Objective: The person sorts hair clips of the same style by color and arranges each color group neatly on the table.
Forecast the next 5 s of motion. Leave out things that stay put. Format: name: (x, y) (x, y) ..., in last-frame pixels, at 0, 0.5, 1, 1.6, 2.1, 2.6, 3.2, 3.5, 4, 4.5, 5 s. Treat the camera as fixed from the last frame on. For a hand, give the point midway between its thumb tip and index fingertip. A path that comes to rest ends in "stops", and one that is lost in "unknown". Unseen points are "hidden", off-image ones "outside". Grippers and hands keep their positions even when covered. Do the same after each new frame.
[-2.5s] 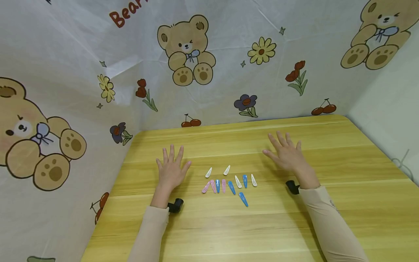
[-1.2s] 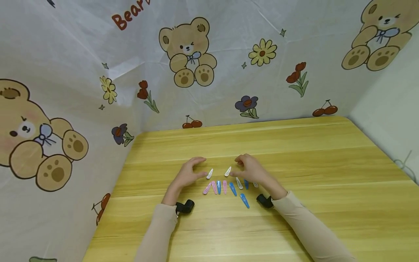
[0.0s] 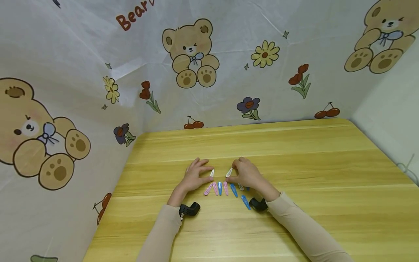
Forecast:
white hair clip: (212, 174) (213, 174) (210, 171) (207, 153) stops
white hair clip: (229, 172) (229, 173) (229, 166) (215, 152) (213, 156) stops
white hair clip: (241, 187) (241, 187) (241, 187) (241, 187) (241, 187) (241, 187) (241, 187) (241, 187) (240, 184) (239, 182) (223, 152)
left hand: (216, 174) (217, 174) (215, 171) (211, 154) stops
right hand: (232, 175) (232, 175) (232, 167) (217, 153) (216, 157) (217, 155) (244, 175) (245, 182) (242, 185) (241, 183) (226, 154)

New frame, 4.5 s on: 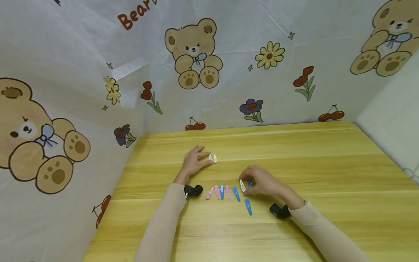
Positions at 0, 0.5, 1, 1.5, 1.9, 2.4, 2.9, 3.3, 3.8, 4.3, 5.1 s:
white hair clip: (242, 186) (226, 155) (220, 157) stops
white hair clip: (259, 189) (259, 189) (259, 189) (259, 189) (259, 189) (259, 189) (259, 189) (259, 187) (259, 186) (244, 166) (224, 156)
right hand: (244, 186) (228, 156) (223, 159) (223, 159) (236, 160) (260, 176) (261, 185) (261, 189) (261, 189) (246, 168) (227, 158)

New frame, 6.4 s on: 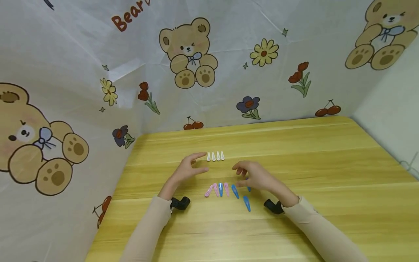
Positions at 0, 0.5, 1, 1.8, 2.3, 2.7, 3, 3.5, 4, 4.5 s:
pink hair clip: (209, 191) (209, 191) (209, 191) (210, 191) (209, 190) (209, 191) (206, 179) (206, 169) stops
pink hair clip: (227, 189) (227, 189) (227, 189) (227, 190) (226, 189) (226, 189) (222, 176) (214, 167) stops
left hand: (210, 161) (212, 182) (212, 189) (213, 191) (215, 190) (215, 191) (211, 180) (211, 169) stops
right hand: (237, 178) (231, 186) (229, 190) (230, 193) (229, 193) (229, 192) (224, 179) (215, 169) (215, 169) (217, 186)

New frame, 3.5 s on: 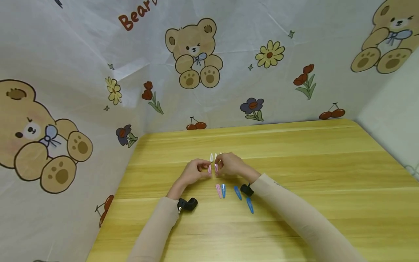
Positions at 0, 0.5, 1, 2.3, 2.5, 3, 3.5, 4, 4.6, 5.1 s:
pink hair clip: (219, 191) (219, 191) (219, 191) (220, 170) stops
left hand: (214, 170) (215, 171) (215, 170) (215, 171) (215, 171) (215, 171) (215, 170) (215, 171) (222, 177) (229, 192)
right hand: (218, 170) (219, 170) (221, 188) (222, 173) (223, 170) (224, 171) (228, 170) (242, 185) (242, 192) (241, 195)

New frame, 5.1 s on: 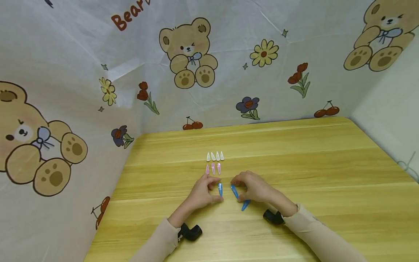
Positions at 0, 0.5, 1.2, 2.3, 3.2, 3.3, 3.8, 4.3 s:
blue hair clip: (221, 190) (220, 190) (206, 183) stops
blue hair clip: (235, 191) (235, 191) (220, 183) (213, 183) stops
blue hair clip: (247, 183) (247, 183) (247, 183) (247, 183) (247, 183) (247, 183) (248, 184) (231, 179)
left hand: (225, 191) (225, 192) (210, 185) stops
right hand: (238, 193) (237, 194) (222, 186) (223, 180) (250, 183) (251, 185) (250, 187) (233, 182)

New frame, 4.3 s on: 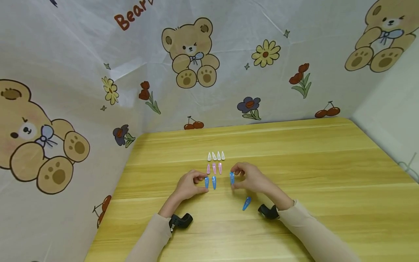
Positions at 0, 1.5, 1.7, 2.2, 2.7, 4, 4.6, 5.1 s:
blue hair clip: (232, 178) (221, 182) stops
blue hair clip: (247, 203) (247, 203) (247, 203) (247, 203) (246, 205) (229, 179) stops
right hand: (235, 182) (240, 189) (249, 199) (254, 208) (249, 209) (231, 183) stops

